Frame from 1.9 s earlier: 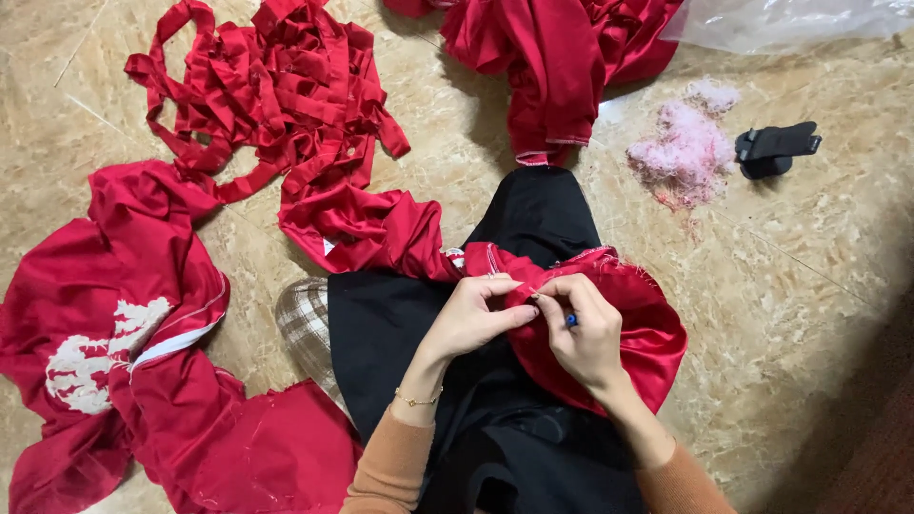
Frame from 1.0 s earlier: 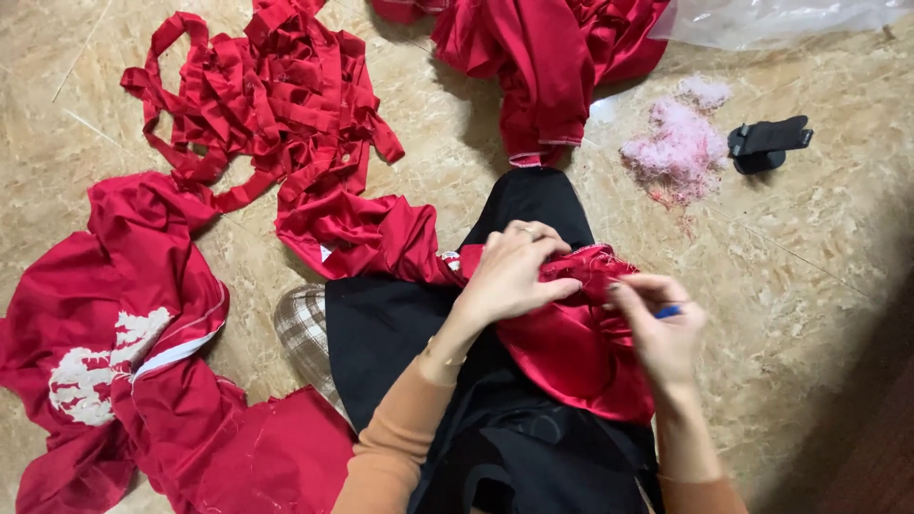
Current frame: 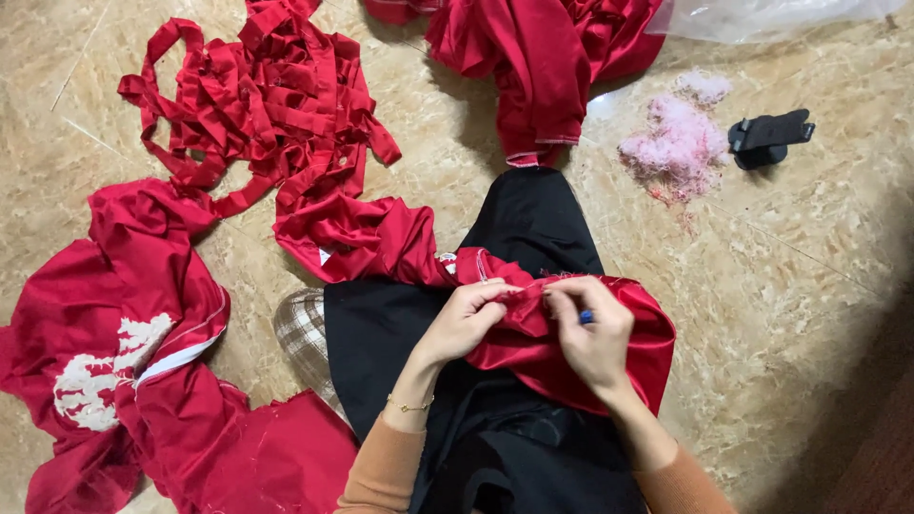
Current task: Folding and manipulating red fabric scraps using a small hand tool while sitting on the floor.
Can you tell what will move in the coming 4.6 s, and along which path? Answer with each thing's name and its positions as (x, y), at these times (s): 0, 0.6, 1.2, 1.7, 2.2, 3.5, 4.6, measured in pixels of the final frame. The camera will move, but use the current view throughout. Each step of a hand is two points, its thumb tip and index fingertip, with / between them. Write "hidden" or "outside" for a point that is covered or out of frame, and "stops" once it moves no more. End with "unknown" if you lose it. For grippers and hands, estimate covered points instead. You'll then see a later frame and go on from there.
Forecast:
blue-handled seam ripper: (586, 316) (622, 318) (602, 306) (574, 320) (601, 330) (603, 324) (617, 332)
left hand: (503, 308)/(522, 308) (511, 331)/(490, 320) (526, 314)/(530, 303) (526, 325)/(528, 312) (522, 326)/(525, 317) (508, 342)/(519, 328) (541, 349)/(521, 327)
right hand: (551, 288)/(546, 288) (570, 306)/(573, 296) (573, 286)/(567, 286) (534, 302)/(535, 300) (558, 304)/(560, 304) (576, 300)/(571, 301) (582, 317)/(581, 313)

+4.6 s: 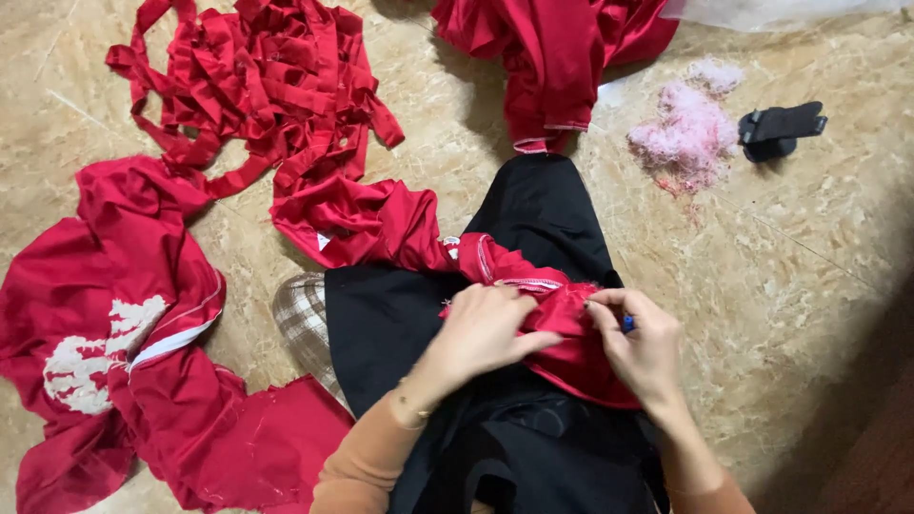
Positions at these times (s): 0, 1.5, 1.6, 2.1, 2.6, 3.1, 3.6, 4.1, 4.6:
red fabric piece with white stitching: (493, 264) (493, 266) (494, 266) (492, 266) (492, 264) (492, 265) (491, 263) (485, 266) (463, 281)
blue-handled seam ripper: (627, 323) (618, 325) (611, 324) (677, 322) (586, 343) (775, 258) (785, 147) (768, 186) (619, 332)
left hand: (550, 338)/(529, 315) (555, 335)/(563, 320) (555, 334)/(564, 318) (548, 336)/(563, 317) (549, 337)/(561, 322) (531, 340)/(565, 323) (594, 323)/(586, 317) (597, 308)/(601, 311) (424, 239)/(438, 229)
right hand: (592, 307)/(591, 303) (584, 311)/(582, 305) (583, 310)/(581, 307) (643, 299)/(640, 298) (576, 310)/(572, 303) (734, 225)/(732, 217) (744, 148)/(746, 145) (733, 175)/(714, 170) (619, 392)/(601, 368)

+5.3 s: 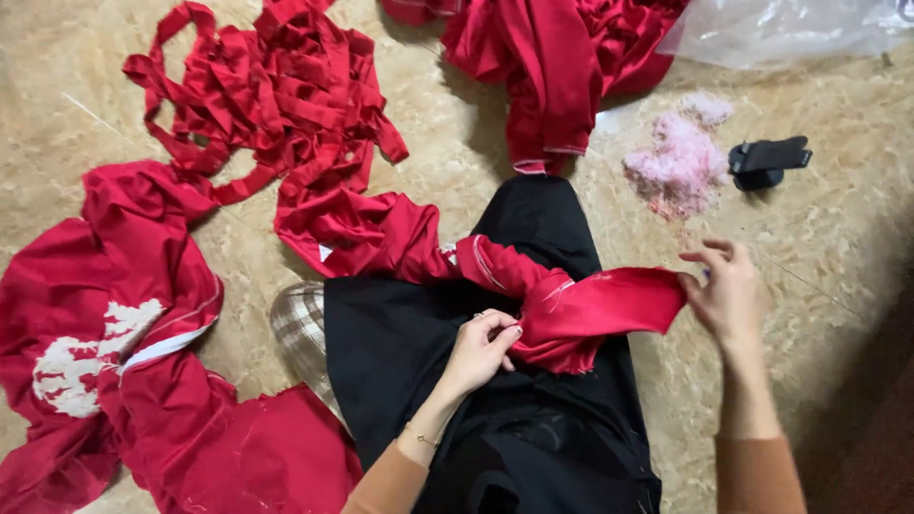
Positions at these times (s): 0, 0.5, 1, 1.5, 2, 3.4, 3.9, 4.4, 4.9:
blue-handled seam ripper: (592, 342) (578, 343) (615, 331) (596, 338) (585, 349) (633, 347) (657, 340) (593, 347) (624, 345)
left hand: (513, 333)/(518, 332) (533, 345)/(533, 332) (533, 345)/(536, 329) (527, 350)/(534, 329) (540, 345)/(545, 330) (526, 352)/(525, 336) stops
right hand: (683, 274)/(684, 261) (542, 329)/(541, 318) (581, 305)/(580, 310) (577, 311)/(572, 312) (561, 325)/(557, 322) (597, 323)/(601, 322) (625, 317)/(625, 319) (572, 323)/(572, 328) (598, 323)/(599, 324)

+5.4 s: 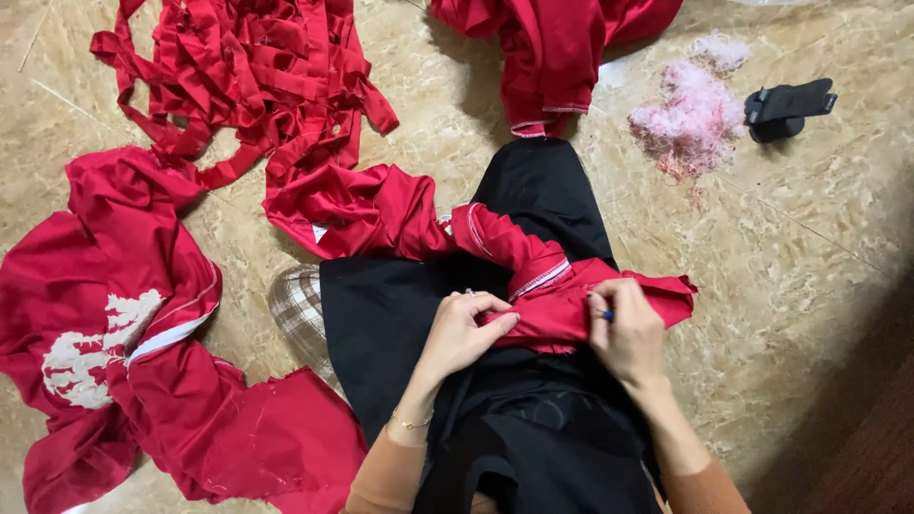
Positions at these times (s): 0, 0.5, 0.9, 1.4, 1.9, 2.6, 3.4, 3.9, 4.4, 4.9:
red fabric piece with white stitching: (483, 231) (478, 233) (472, 227) (457, 219) (462, 217) (458, 219) (467, 218) (464, 214) (443, 264) (454, 242)
blue-handled seam ripper: (607, 316) (631, 323) (603, 303) (634, 266) (586, 302) (639, 287) (757, 175) (638, 243) (615, 230) (636, 186)
left hand: (512, 321)/(513, 315) (581, 319)/(583, 290) (566, 292)/(572, 266) (550, 270)/(541, 249) (546, 282)/(547, 269) (541, 280)/(544, 266) (587, 244)/(589, 246) (551, 211)/(555, 226) (329, 219)/(343, 236) (358, 202)/(371, 221)
right hand: (595, 293)/(596, 297) (605, 299)/(610, 300) (577, 282)/(584, 283) (606, 244)/(605, 250) (558, 277)/(559, 271) (620, 261)/(615, 257) (719, 178)/(731, 154) (588, 265)/(590, 227) (572, 252)/(570, 252) (591, 183)/(586, 186)

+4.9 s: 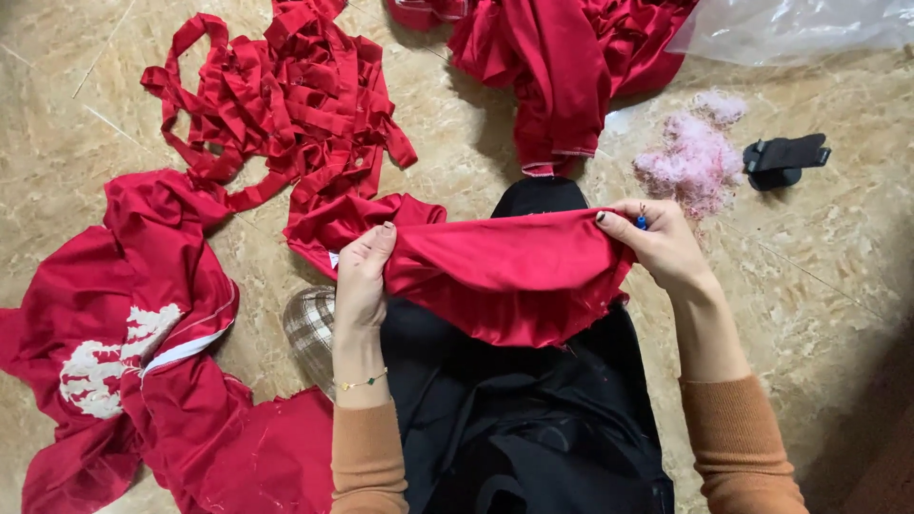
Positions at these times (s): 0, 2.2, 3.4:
red fabric piece with white stitching: (471, 264) outside (1, 360)
blue-handled seam ripper: (641, 220) hidden (614, 251)
red fabric piece with white hem: (561, 86) (561, 86) (559, 157)
left hand: (385, 223)/(396, 241) outside (459, 240)/(456, 218)
right hand: (600, 215)/(596, 219) (593, 139)/(599, 124) (559, 267)/(545, 223)

